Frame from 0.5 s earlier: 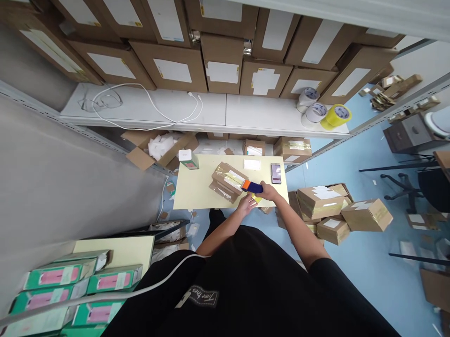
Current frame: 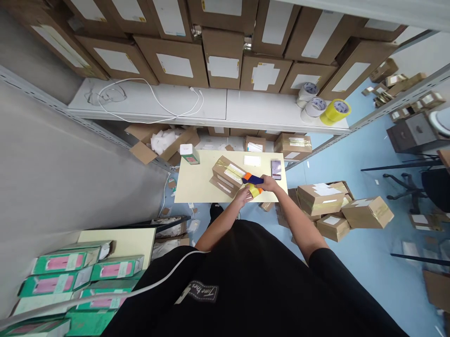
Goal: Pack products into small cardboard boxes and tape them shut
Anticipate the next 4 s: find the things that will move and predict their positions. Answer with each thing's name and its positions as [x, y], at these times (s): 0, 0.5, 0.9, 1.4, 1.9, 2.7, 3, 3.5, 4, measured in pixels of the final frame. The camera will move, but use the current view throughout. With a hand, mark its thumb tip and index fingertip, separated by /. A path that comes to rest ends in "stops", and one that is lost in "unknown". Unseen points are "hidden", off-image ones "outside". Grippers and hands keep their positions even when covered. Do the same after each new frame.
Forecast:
blue and orange tape dispenser: [253, 183] [252, 183] [251, 183] [242, 182] [240, 182] [243, 186] [246, 187] [255, 194] [256, 190]
left hand: [251, 184]/[252, 187] [255, 186]/[254, 189] [260, 195]/[246, 185] [246, 194]/[239, 186] [249, 196]/[236, 183] [227, 171]/[227, 163] [226, 171]/[225, 163] [227, 173]/[225, 165] [231, 184]/[222, 174]
right hand: [255, 187]/[259, 182] [254, 188]/[259, 182] [252, 187]/[257, 183] [241, 187]/[247, 189] [239, 189]/[246, 186] [240, 191]/[246, 191] [243, 186]/[249, 193] [253, 192]/[260, 199] [253, 190]/[259, 192]

